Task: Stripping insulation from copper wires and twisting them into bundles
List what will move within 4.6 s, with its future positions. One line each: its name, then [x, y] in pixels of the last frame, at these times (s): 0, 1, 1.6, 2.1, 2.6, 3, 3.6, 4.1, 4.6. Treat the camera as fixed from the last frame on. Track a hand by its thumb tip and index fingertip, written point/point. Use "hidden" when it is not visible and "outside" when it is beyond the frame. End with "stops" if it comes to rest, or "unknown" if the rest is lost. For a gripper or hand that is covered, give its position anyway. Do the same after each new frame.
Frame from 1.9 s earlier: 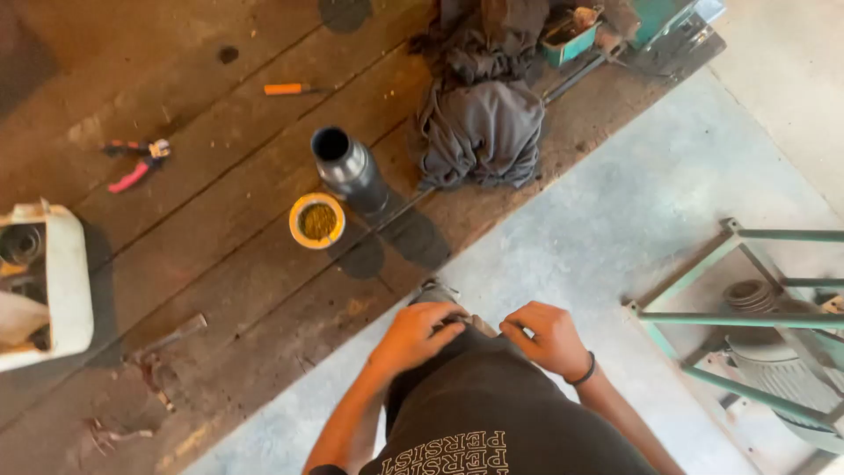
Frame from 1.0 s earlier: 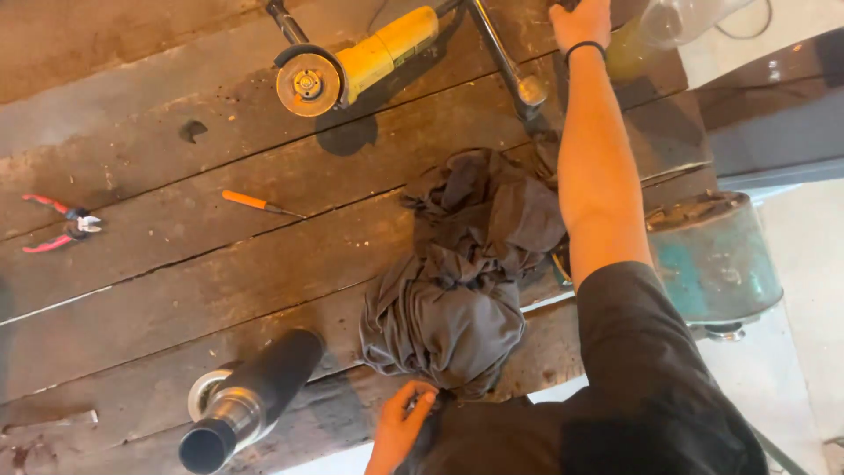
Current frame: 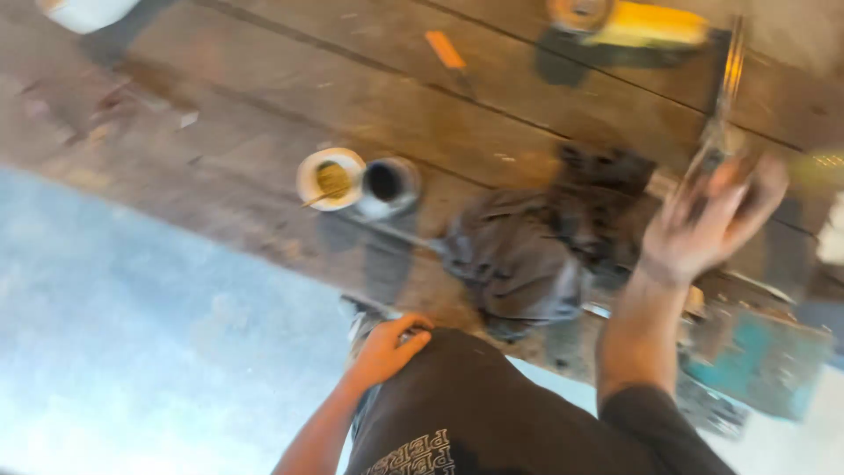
copper wire bundle: [411, 331] [146, 265] [60, 215] outside [48, 253] [60, 251] [76, 233] [105, 243] [46, 249]
U-shaped copper coil piece: [723, 172] [236, 185] [226, 173] stops
left hand: [426, 336]/[431, 327] [142, 274]/[160, 274] [44, 212]/[48, 227] outside [26, 251]/[14, 242] [45, 250]/[30, 243] [62, 231]/[45, 224] [88, 239]/[83, 248] [18, 245]/[57, 240]
right hand: [735, 186]/[763, 166] [216, 196]/[209, 169] [41, 221]/[71, 223] outside/[28, 269] [51, 267]/[83, 277] [68, 258]/[82, 271] [85, 239]/[98, 251] [99, 245]/[130, 248] [53, 270]/[74, 260]

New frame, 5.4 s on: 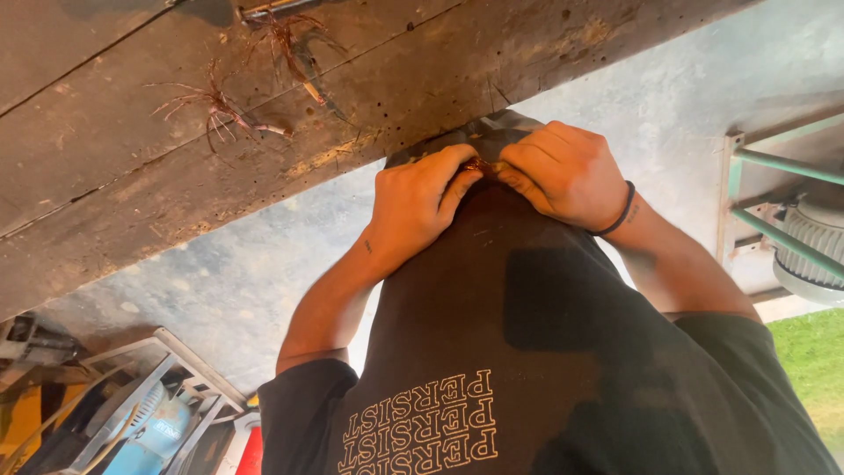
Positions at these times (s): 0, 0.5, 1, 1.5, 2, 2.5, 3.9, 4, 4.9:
copper wire bundle: [480, 166] [476, 165] [356, 158] [382, 150] [420, 130] [427, 126] stops
steel chisel: [273, 7] [273, 7] [273, 7] [360, 7] [473, 122] [447, 145] [461, 137] [457, 138] [462, 132]
left hand: [479, 170]/[475, 151] [469, 169]/[463, 151] [354, 175]/[362, 170] [382, 164]/[394, 166] [413, 147]/[430, 156] [426, 146]/[443, 151] [425, 143]/[443, 150] [424, 144]/[442, 150] [431, 140]/[418, 142]
right hand: [497, 169]/[506, 157] [487, 169]/[501, 160] [417, 71]/[411, 31] outside [508, 127]/[501, 121] [495, 141]/[497, 132] [502, 136]/[509, 124] [504, 138]/[510, 124] [513, 129]/[516, 122]

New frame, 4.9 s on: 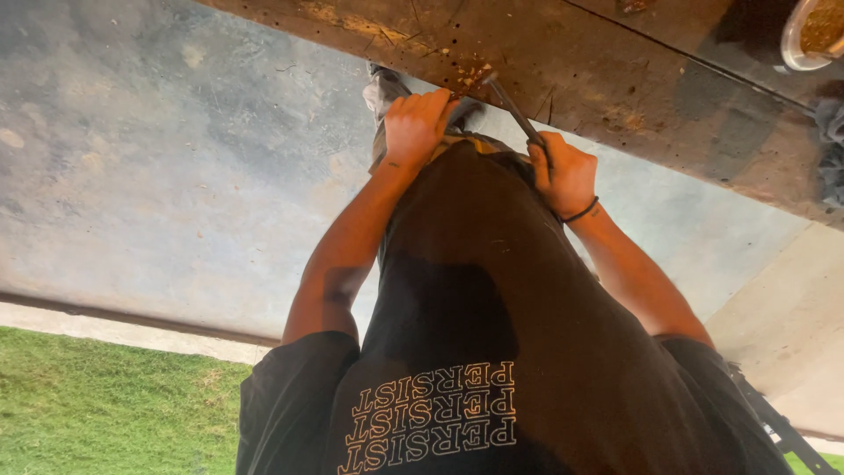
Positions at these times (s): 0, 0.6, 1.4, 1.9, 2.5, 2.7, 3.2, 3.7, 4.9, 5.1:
copper wire bundle: [470, 84] [470, 83] [481, 70] [461, 63] [459, 56] [458, 62] [465, 71] [463, 80] [458, 54] [458, 55]
steel chisel: [517, 113] [508, 130] [517, 115] [513, 108] [514, 106] [499, 94] [496, 111] [491, 113] [478, 111] [473, 105]
left hand: [459, 102]/[445, 96] [461, 107]/[443, 117] [451, 81]/[454, 62] [451, 110]/[447, 109] [447, 104]/[431, 111] [441, 106]/[428, 115] [422, 108]/[424, 115] [419, 109]/[422, 111] [446, 106]/[439, 107] [449, 107]/[443, 114]
right hand: [532, 147]/[536, 143] [525, 158]/[523, 145] [527, 147]/[526, 146] [525, 146]/[525, 145] [521, 135]/[513, 132] [513, 131]/[511, 130] [514, 142]/[520, 137] [506, 142]/[511, 144] [501, 139]/[498, 141] [489, 131]/[492, 138]

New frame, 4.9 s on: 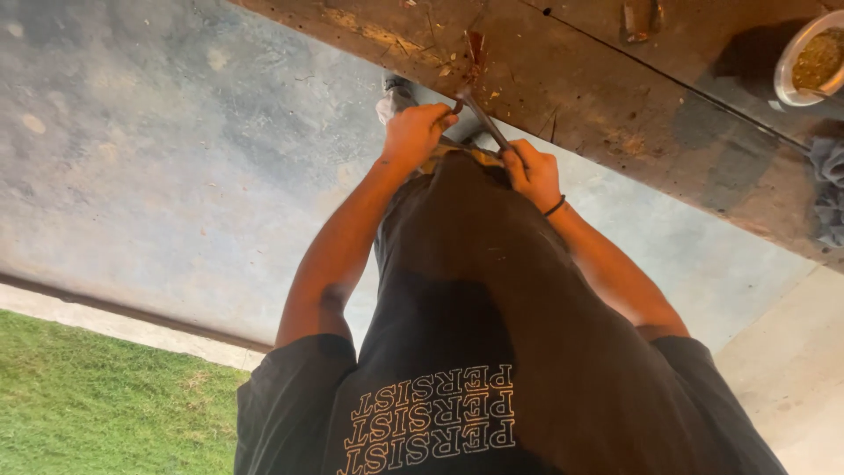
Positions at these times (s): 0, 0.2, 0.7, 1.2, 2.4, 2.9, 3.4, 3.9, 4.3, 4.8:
copper wire bundle: [471, 69] [471, 69] [471, 68] [461, 81] [455, 82] [461, 84] [470, 80] [465, 88] stops
steel chisel: [487, 123] [482, 117] [477, 104] [483, 110] [495, 123] [491, 122] [492, 116] [497, 116] [508, 114] [509, 103]
left hand: [456, 116]/[449, 118] [458, 117]/[453, 124] [445, 111]/[449, 132] [427, 106]/[438, 129] [421, 103]/[428, 126] [432, 112]/[432, 124] [445, 123]/[434, 126] [437, 123]/[424, 126] [439, 128]/[427, 134] [439, 132]/[429, 135]
right hand: [506, 151]/[504, 153] [496, 143]/[498, 151] [486, 133]/[490, 144] [489, 138]/[492, 148] [498, 156]/[499, 164] [497, 156]/[501, 167] [501, 150]/[508, 162] [506, 146]/[511, 157] [512, 148]/[506, 156] [512, 142]/[503, 148]

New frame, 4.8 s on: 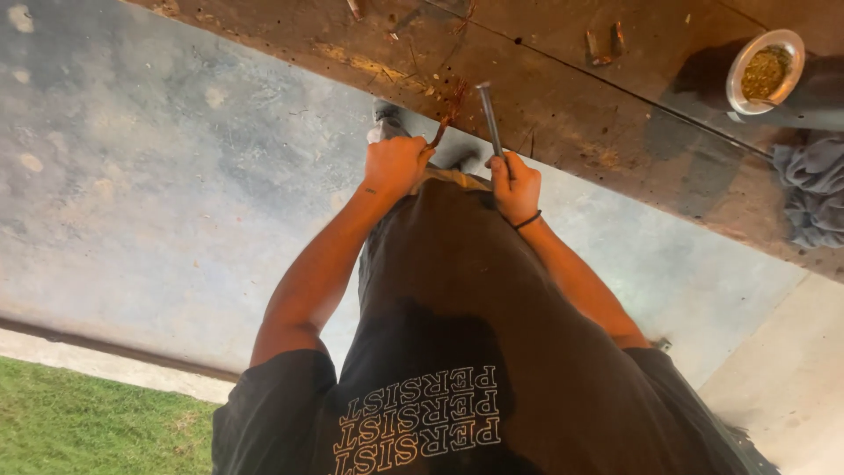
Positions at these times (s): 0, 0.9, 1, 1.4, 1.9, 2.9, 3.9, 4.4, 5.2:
copper wire bundle: [450, 112] [441, 105] [439, 104] [443, 102] [442, 100] [437, 106] [456, 98] stops
steel chisel: [492, 124] [477, 146] [466, 138] [483, 158] [470, 142] [471, 127] [484, 144] [476, 147] [475, 138]
left hand: [429, 154]/[419, 158] [439, 148]/[440, 165] [436, 146]/[443, 160] [435, 141]/[446, 157] [424, 135]/[439, 153] [409, 126]/[423, 143] [427, 133]/[415, 136] [414, 125]/[409, 138] [405, 115]/[408, 124]
right hand: [497, 159]/[489, 166] [483, 167]/[486, 178] [478, 168]/[483, 179] [487, 178]/[483, 182] [483, 170]/[480, 177] [481, 159]/[481, 163] [495, 171]/[492, 176] [491, 174]/[494, 178] [489, 165]/[487, 170]

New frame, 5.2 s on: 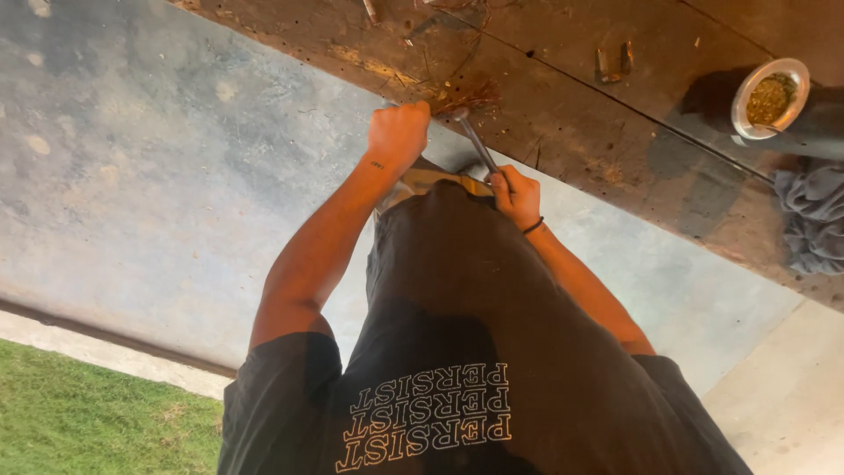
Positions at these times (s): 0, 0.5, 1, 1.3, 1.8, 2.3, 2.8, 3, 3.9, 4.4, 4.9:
steel chisel: [480, 146] [478, 144] [480, 134] [484, 145] [492, 149] [508, 146] [509, 150] [523, 147] [515, 151] [503, 158] [509, 150]
left hand: [412, 119]/[414, 129] [416, 112]/[422, 110] [419, 124]/[436, 92] [416, 120]/[439, 91] [401, 123]/[440, 91] [394, 118]/[443, 85] [409, 83]/[457, 73] [409, 82]/[457, 73] [411, 79]/[456, 75] stops
right hand: [492, 173]/[489, 178] [492, 174]/[495, 179] [495, 162]/[502, 173] [501, 173]/[504, 183] [509, 176]/[515, 182] [524, 174]/[529, 181] [529, 176]/[539, 182] [538, 176]/[539, 179] [537, 176]/[546, 190] [525, 181]/[530, 189] [529, 178]/[532, 184]

